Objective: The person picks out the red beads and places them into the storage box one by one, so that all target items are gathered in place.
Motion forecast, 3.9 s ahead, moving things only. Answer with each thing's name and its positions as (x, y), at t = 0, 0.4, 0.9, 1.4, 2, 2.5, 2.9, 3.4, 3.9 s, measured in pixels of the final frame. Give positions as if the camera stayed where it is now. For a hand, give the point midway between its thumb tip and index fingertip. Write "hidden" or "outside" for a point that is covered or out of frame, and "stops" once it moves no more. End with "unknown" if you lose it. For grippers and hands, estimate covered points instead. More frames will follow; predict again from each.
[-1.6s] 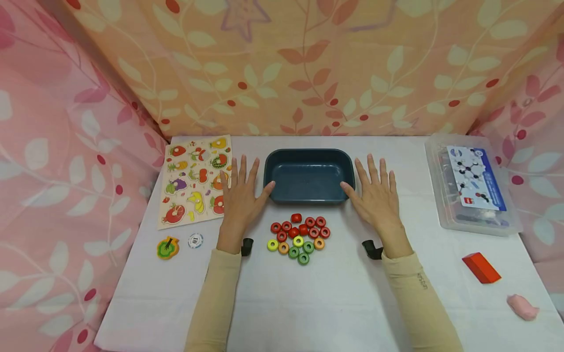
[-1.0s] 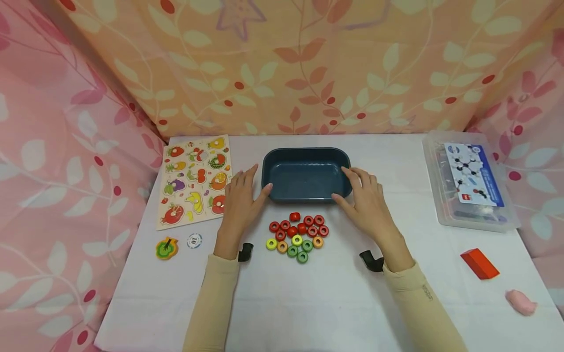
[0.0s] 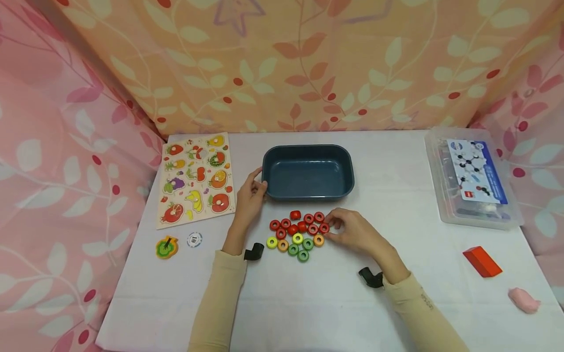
red bead: (324, 228) (319, 203) (303, 174) (285, 177) (276, 177) stops
right hand: (324, 232) (319, 206) (302, 176) (284, 178) (280, 178) (306, 191) (322, 216) (318, 221) (314, 211)

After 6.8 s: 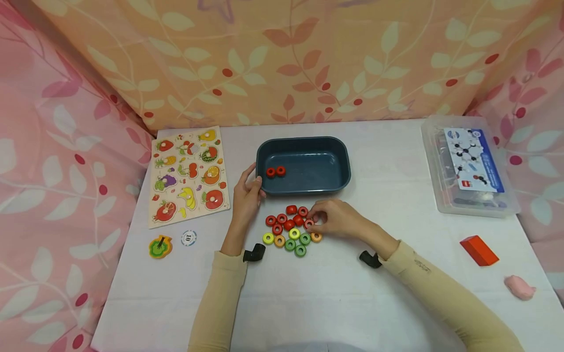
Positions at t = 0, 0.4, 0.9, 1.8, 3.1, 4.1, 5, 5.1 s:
red bead: (308, 224) (310, 218) (302, 188) (290, 168) (286, 164) stops
red bead: (303, 211) (303, 211) (303, 211) (303, 211) (303, 211) (303, 213) (300, 173) (299, 171)
right hand: (307, 227) (307, 222) (298, 191) (287, 170) (302, 214) (302, 216) (297, 175) (296, 173)

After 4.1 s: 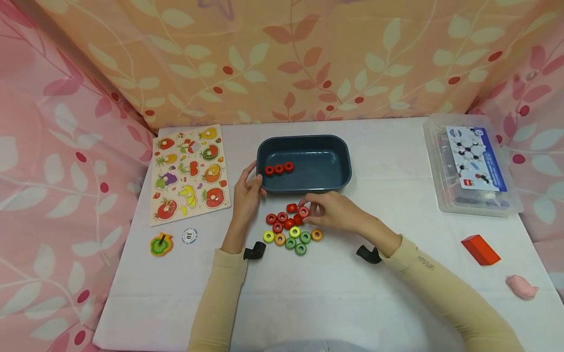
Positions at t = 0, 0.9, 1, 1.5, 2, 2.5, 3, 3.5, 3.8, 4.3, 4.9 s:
red bead: (303, 211) (300, 171) (299, 170) (291, 164) stops
red bead: (292, 208) (292, 208) (292, 208) (292, 208) (292, 208) (292, 208) (292, 208) (296, 208) (294, 207) (296, 182) (303, 167)
right hand: (302, 215) (298, 173) (296, 172) (291, 165) (287, 167) (285, 200) (289, 211) (292, 212) (290, 214) (289, 188) (297, 169)

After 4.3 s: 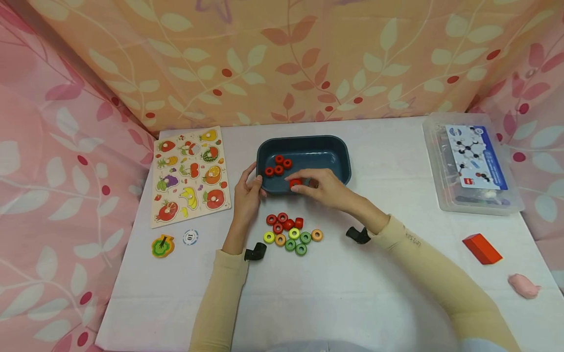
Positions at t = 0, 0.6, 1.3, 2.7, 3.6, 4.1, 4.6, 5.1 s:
red bead: (295, 183) (302, 168) (290, 168) stops
red bead: (299, 223) (299, 223) (299, 223) (298, 217) (298, 159) (298, 161) (297, 162) (293, 162)
right hand: (288, 188) (296, 170) (292, 166) (296, 222) (296, 161) (298, 163) (297, 166) (280, 206)

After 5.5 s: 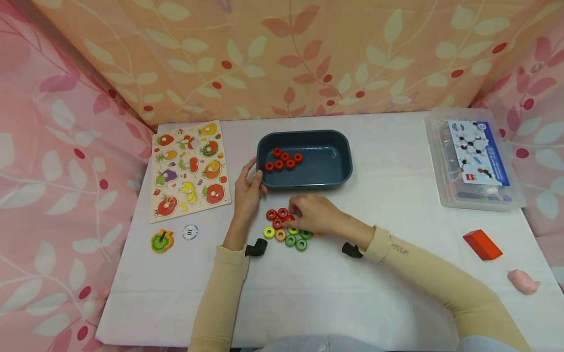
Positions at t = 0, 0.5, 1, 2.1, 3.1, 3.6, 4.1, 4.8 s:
red bead: (288, 219) (289, 215) (292, 176) (299, 155) stops
red bead: (282, 212) (282, 212) (282, 212) (282, 212) (282, 212) (283, 212) (280, 202) (301, 162)
right hand: (287, 223) (286, 220) (291, 180) (303, 157) (271, 206) (281, 215) (279, 205) (300, 164)

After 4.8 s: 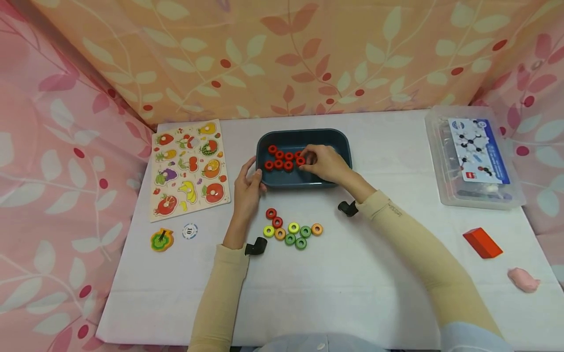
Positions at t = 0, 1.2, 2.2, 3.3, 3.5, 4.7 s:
red bead: (271, 213) (271, 213) (274, 216) (301, 163) (310, 158) (305, 161)
right hand: (300, 163) (276, 192) (272, 221) (297, 166) (306, 161) (275, 202)

